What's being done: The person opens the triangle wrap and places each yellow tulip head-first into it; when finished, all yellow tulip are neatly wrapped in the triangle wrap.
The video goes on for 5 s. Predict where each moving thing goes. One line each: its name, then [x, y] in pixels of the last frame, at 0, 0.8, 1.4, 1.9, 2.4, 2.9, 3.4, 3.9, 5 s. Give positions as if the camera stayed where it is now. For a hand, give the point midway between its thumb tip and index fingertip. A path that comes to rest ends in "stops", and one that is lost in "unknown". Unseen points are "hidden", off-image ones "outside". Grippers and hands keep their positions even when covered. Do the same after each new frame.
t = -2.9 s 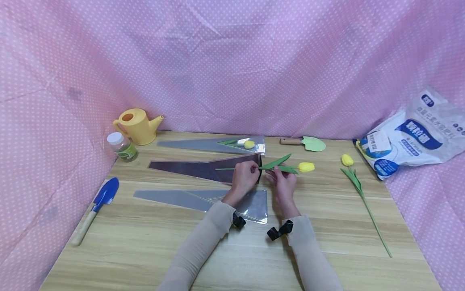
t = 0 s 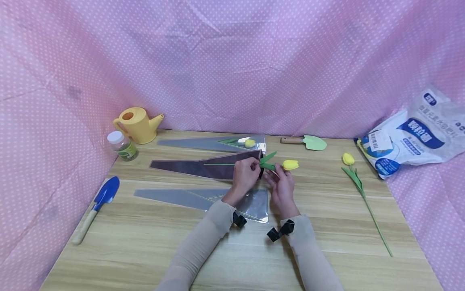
yellow tulip: [263, 165] [262, 165] [259, 168] [256, 168] [252, 167] [254, 166] [254, 166] [255, 166] [247, 167]
left hand: [258, 165] [258, 165] [262, 167] [260, 162] [249, 167] stops

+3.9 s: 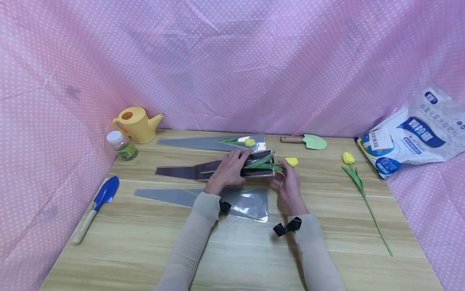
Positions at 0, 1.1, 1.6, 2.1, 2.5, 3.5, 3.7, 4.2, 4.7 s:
yellow tulip: [255, 166] [247, 167] [240, 169] [232, 170] [229, 170] [223, 165] stops
right hand: [281, 161] [283, 164] [276, 163] [271, 165] [267, 167] [264, 174] stops

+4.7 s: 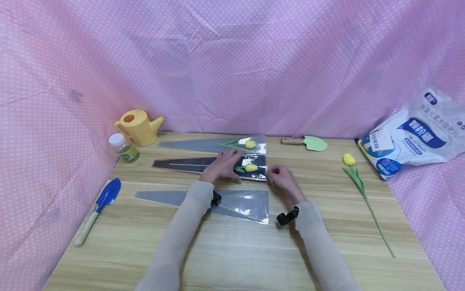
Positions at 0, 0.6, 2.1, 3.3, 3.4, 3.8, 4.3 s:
left hand: [242, 166] [242, 166] [241, 210] [241, 214] [241, 214] [247, 207] [255, 195]
right hand: [266, 174] [273, 177] [267, 208] [257, 196] [258, 195] [263, 188] [263, 182]

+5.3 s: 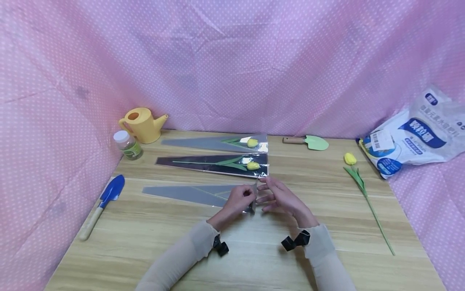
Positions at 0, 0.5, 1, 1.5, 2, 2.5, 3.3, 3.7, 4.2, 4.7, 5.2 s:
right hand: [261, 180] [261, 182] [258, 185] [260, 186] [265, 191] [264, 191] [269, 193] [270, 194] [274, 189] [303, 179] [336, 178]

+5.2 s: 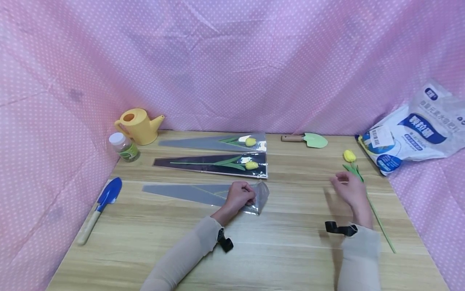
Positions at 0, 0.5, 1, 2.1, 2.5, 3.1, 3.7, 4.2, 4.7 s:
yellow tulip: [365, 192] [365, 192] [365, 192] [364, 193] [362, 193] [351, 192] [338, 187] [329, 179] [324, 177]
right hand: [335, 177] [366, 183] [380, 194] [370, 202] [367, 204] [351, 199] [335, 189] [328, 183] [322, 179]

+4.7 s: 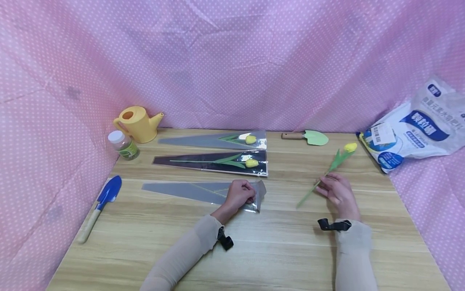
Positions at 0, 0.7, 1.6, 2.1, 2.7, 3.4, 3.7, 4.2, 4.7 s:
right hand: [323, 177] [320, 175] [318, 174] [320, 172] [314, 174] [303, 179] stops

